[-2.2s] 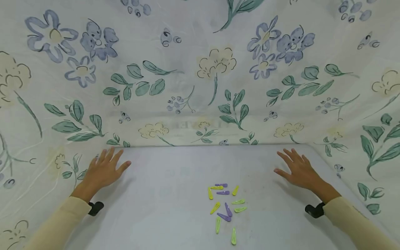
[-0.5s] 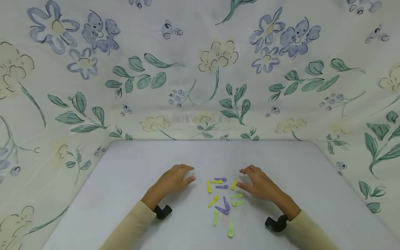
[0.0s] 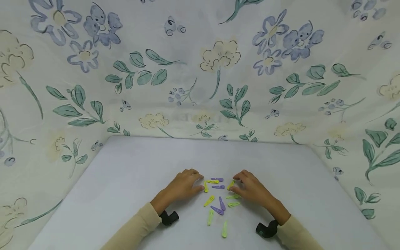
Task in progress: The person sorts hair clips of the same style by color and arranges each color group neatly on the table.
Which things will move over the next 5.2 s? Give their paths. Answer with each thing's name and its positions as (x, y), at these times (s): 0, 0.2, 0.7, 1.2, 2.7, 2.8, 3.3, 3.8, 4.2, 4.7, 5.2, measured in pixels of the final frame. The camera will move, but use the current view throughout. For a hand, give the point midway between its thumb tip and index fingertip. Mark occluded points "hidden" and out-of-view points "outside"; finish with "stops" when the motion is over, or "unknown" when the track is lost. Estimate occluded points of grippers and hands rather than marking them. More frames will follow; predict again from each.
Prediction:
yellow hair clip: (206, 187) (206, 187) (207, 186) (206, 186) (199, 181) (195, 177) (165, 163) (159, 163) (162, 165) (166, 167) (167, 169)
left hand: (200, 184) (203, 186) (205, 187) (204, 186) (196, 180) (193, 177) (163, 164) (156, 164) (159, 165) (162, 168) (163, 170)

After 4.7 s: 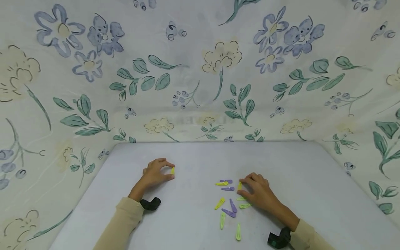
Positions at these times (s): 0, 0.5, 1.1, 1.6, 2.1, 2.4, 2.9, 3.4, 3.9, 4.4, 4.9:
yellow hair clip: (240, 186) (240, 184) (235, 173) (211, 166) (190, 162) (183, 163) (180, 168) (179, 171) stops
right hand: (235, 188) (235, 185) (230, 175) (205, 168) (184, 164) (177, 165) (173, 170) (173, 174) stops

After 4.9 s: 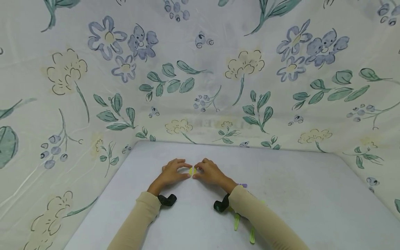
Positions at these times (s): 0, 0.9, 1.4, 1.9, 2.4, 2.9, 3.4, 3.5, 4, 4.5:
right hand: (189, 172) (200, 167) (222, 177) (233, 199) (230, 208) (227, 206) (231, 210) stops

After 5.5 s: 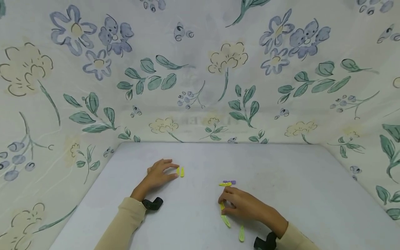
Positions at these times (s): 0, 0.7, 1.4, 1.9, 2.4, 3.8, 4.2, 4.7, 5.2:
yellow hair clip: (223, 207) (222, 204) (222, 202) (219, 198) (212, 186) (192, 171) (189, 170) stops
right hand: (216, 209) (215, 206) (216, 204) (213, 200) (206, 188) (186, 172) (183, 171) (181, 174) (181, 175)

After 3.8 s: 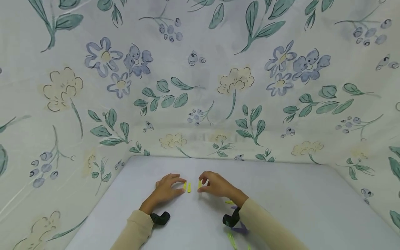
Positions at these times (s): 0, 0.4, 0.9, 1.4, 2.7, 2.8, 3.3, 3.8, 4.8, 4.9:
right hand: (194, 185) (191, 184) (189, 187) (189, 188) (196, 184) (199, 184) (220, 193) (235, 212) (228, 202) (227, 203)

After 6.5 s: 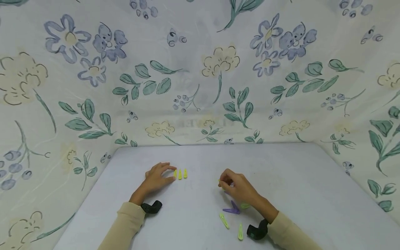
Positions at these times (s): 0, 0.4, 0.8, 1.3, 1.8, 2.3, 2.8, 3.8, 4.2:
yellow hair clip: (220, 184) (217, 175) (212, 174) (209, 179) (207, 182) (205, 179) (198, 168) (191, 172) (190, 173)
right hand: (216, 183) (209, 171) (206, 174) (203, 181) (201, 184) (199, 181) (191, 171) (184, 174) (183, 175)

